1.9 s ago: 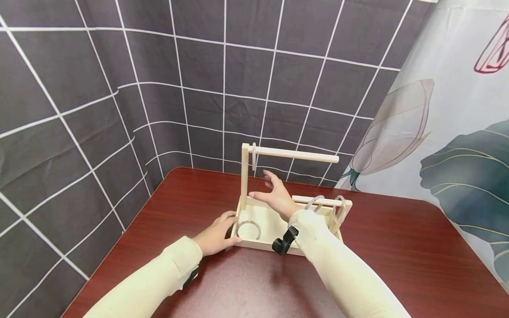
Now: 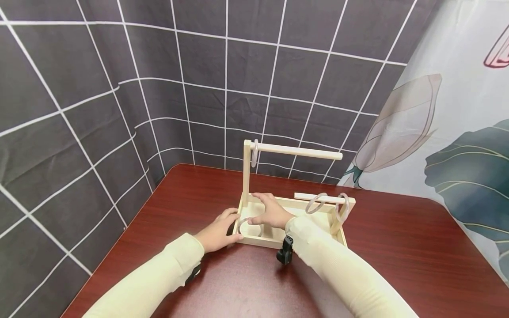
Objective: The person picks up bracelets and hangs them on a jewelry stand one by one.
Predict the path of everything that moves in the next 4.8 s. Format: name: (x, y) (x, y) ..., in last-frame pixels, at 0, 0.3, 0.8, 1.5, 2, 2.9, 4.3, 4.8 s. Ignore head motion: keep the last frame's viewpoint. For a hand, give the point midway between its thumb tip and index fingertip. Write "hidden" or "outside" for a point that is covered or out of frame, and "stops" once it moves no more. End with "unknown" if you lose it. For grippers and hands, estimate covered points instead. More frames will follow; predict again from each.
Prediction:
pale translucent bangle bracelet: (251, 228) (251, 228) (251, 228) (251, 228) (250, 228) (253, 225) (252, 215) (250, 210)
right hand: (253, 209) (251, 213) (248, 216) (246, 223) (246, 224) (251, 229) (249, 216) (248, 212)

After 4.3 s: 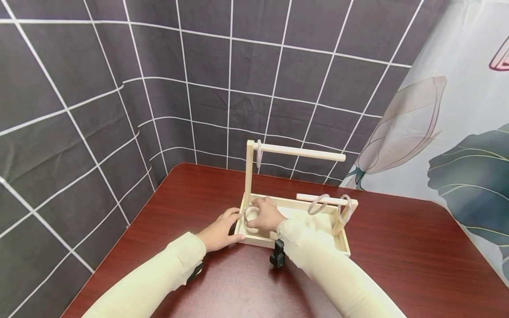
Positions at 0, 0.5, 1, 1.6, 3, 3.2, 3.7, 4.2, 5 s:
pale translucent bangle bracelet: (254, 216) (252, 210) (252, 207) (253, 203) (290, 185) (297, 182) (314, 175) (332, 167) (346, 161)
right hand: (251, 217) (250, 212) (249, 207) (250, 202) (290, 183) (297, 180) (315, 171) (335, 161) (349, 154)

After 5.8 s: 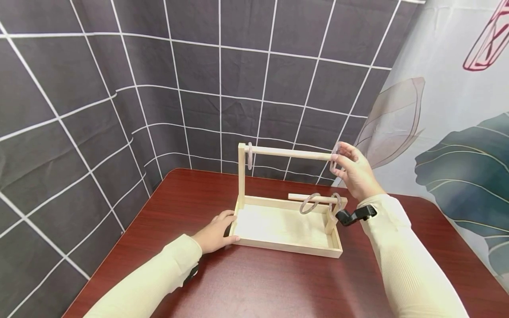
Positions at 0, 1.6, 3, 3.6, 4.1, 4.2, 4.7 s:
pale translucent bangle bracelet: (336, 159) (325, 161) (315, 163) (311, 163) (310, 163) (308, 163) (304, 162)
right hand: (340, 149) (329, 153) (319, 154) (317, 158) (315, 156) (314, 157) (308, 157)

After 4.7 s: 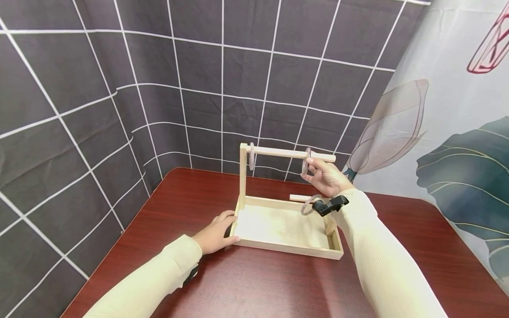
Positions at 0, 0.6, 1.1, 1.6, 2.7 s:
pale translucent bangle bracelet: (306, 163) (302, 163) (298, 163) (294, 162) (292, 163)
right hand: (311, 158) (306, 157) (302, 157) (298, 157) (296, 156)

